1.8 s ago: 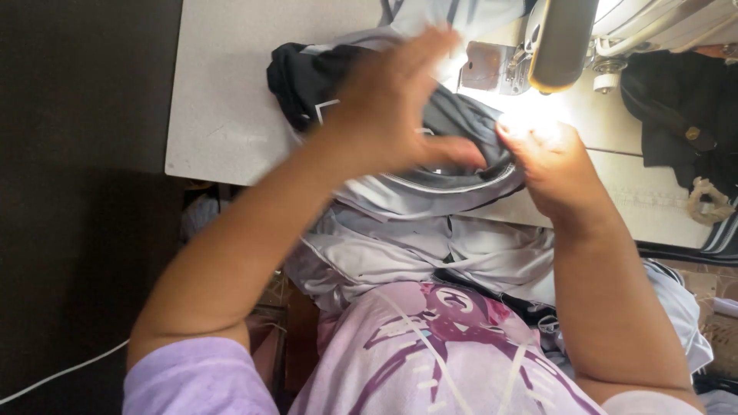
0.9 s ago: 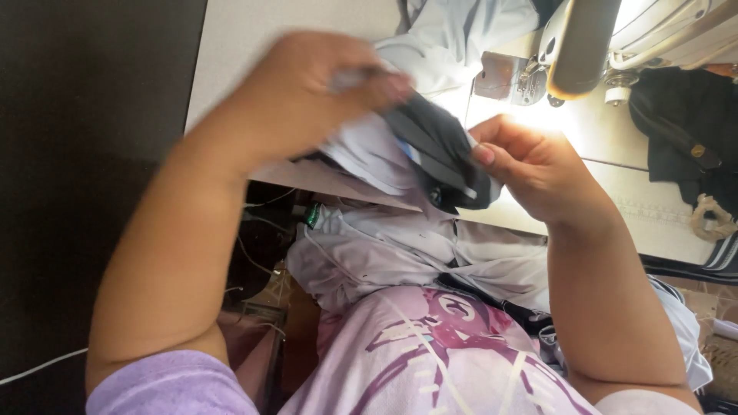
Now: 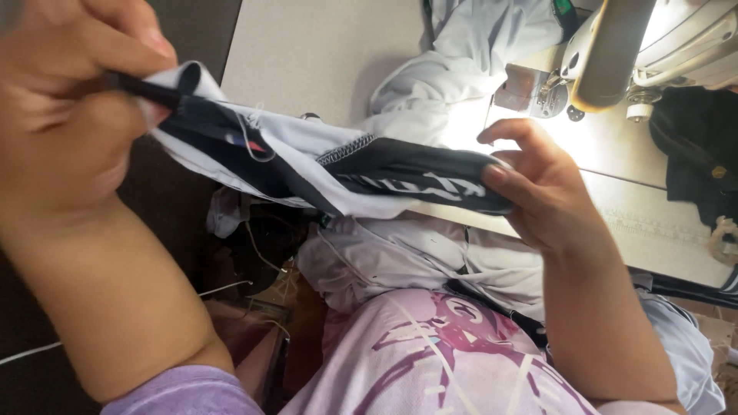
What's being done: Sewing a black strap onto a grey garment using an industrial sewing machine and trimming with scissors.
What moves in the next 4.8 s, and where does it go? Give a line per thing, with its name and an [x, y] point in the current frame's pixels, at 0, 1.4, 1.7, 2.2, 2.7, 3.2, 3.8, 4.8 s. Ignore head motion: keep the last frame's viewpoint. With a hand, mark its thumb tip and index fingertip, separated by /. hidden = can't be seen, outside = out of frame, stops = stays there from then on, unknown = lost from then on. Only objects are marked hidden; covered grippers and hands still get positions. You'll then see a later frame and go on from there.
grey garment with black panel: [340, 167] [385, 176] [401, 192] [414, 197] [418, 192] [398, 187] [416, 179] [451, 188]
left hand: [195, 97]/[207, 79] [292, 73]/[282, 63] [448, 90]/[447, 81] [407, 81]/[355, 105] [372, 98]/[378, 84] [340, 118]/[340, 118] [369, 146]/[370, 114] [365, 178]/[363, 167]
right hand: [485, 167]/[479, 150] [540, 170]/[524, 177] [510, 162]/[510, 181] [574, 193]/[570, 210] [563, 181]/[559, 184] [470, 154]/[467, 139] [472, 120]/[467, 98] [459, 230]/[469, 213]

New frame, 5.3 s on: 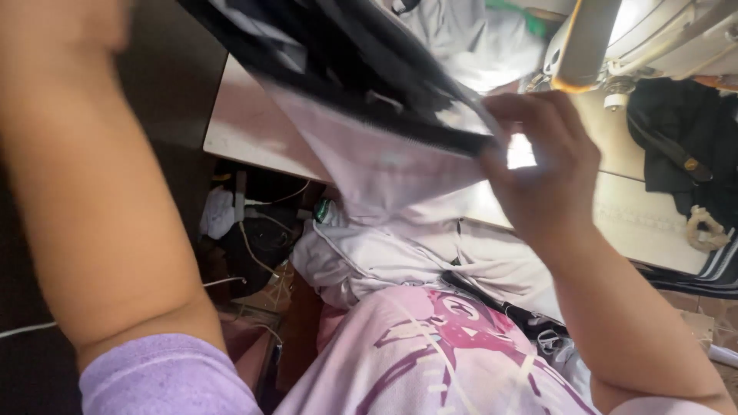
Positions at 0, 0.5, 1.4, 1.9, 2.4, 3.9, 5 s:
grey garment with black panel: [369, 121] [327, 99] [355, 101] [387, 82] [385, 82] [383, 86] [390, 79]
right hand: [501, 137]/[488, 111] [443, 210]/[434, 219] [486, 192]/[490, 196] [523, 167]/[527, 171] [529, 125]/[545, 116] [548, 120]/[554, 135] [578, 86]/[578, 78]

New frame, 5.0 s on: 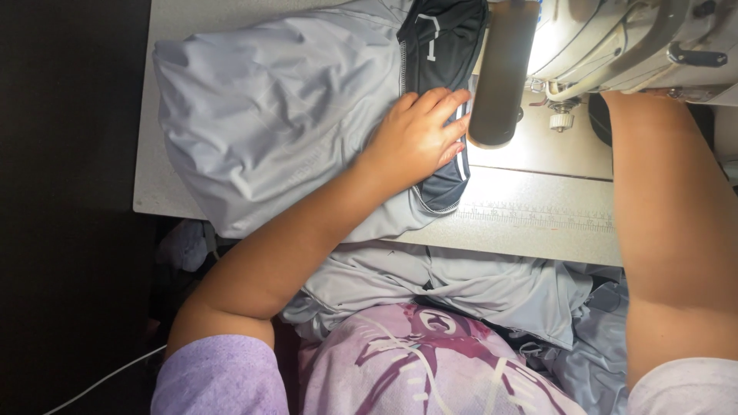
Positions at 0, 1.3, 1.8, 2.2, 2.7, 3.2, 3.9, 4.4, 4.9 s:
left hand: [462, 144]/[470, 122] [474, 149]/[472, 140] [460, 153]/[466, 104] [451, 181]/[476, 142] [452, 174]/[479, 149] [444, 168]/[475, 165] [437, 197]/[447, 207] [445, 197]/[448, 207] [450, 200]/[448, 208]
right hand: [530, 92]/[529, 81] [488, 108]/[496, 104] [484, 151]/[478, 143] [492, 134]/[504, 113] [490, 132]/[488, 141] [556, 102]/[565, 90] [454, 209]/[453, 204] [460, 206]/[459, 205] [460, 202]/[457, 201]

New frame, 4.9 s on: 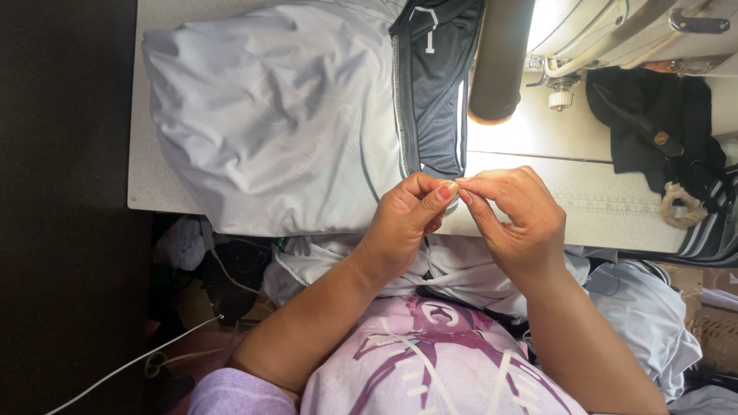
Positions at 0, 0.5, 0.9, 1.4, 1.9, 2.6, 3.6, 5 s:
left hand: [450, 186]/[448, 194] [456, 198]/[461, 191] [430, 176]/[493, 194] [409, 167]/[491, 202] [418, 169]/[502, 226] [438, 173]/[495, 231] [443, 185]/[489, 216] [476, 231]/[502, 192]
right hand: [461, 185]/[457, 185] [470, 196]/[468, 191] [496, 208]/[483, 197] [495, 218]/[498, 210] [492, 235]/[499, 228] [496, 237]/[504, 231] [495, 226]/[506, 219] [509, 197]/[522, 199]

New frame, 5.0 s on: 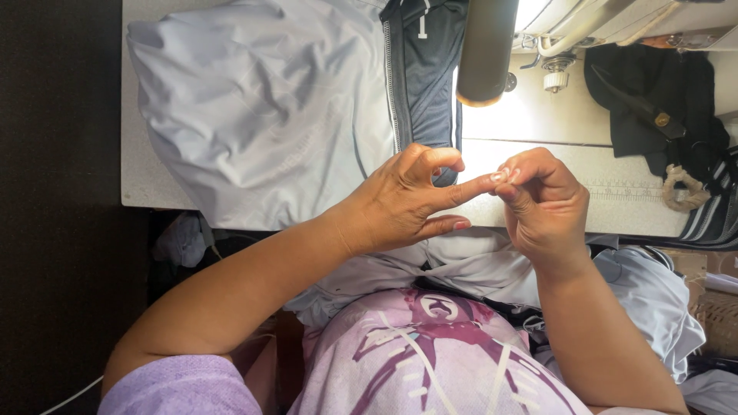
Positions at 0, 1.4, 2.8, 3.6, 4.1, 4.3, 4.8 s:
grey garment with black panel: [297, 106] [297, 106] [297, 106] [297, 106] [297, 106] [297, 106] [311, 97]
left hand: [468, 221]/[493, 181] [443, 191]/[448, 199] [459, 217]/[467, 209] [457, 232]/[466, 229] [422, 184]/[431, 193] [411, 131]/[391, 111] [464, 110]/[464, 28]
right hand: [501, 185]/[515, 187] [457, 201]/[462, 195] [477, 212]/[471, 208] [482, 226]/[469, 230] [569, 173]/[565, 177] [539, 155]/[530, 136] [475, 151]/[475, 147]

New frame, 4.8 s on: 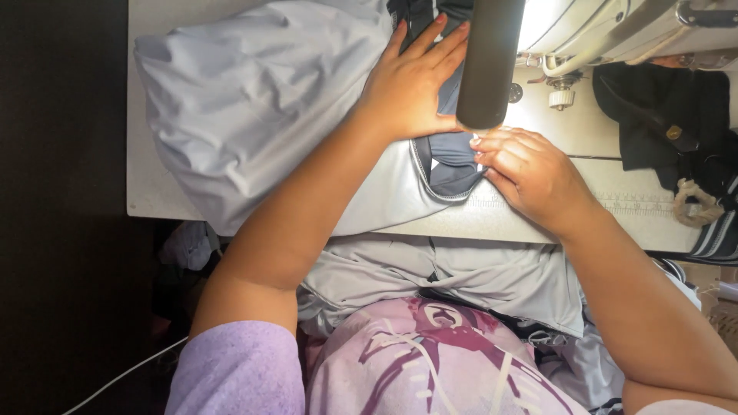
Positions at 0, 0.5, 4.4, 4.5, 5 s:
grey garment with black panel: [314, 113] [321, 86] [315, 96] [316, 95] [326, 106]
left hand: [469, 123]/[469, 40] [476, 103]/[493, 19] [480, 115]/[467, 58] [478, 173]/[466, 114] [493, 198]/[495, 126]
right hand: [480, 166]/[479, 161] [494, 135]/[492, 130] outside/[715, 219] [682, 154]/[682, 166] [482, 163]/[489, 159]

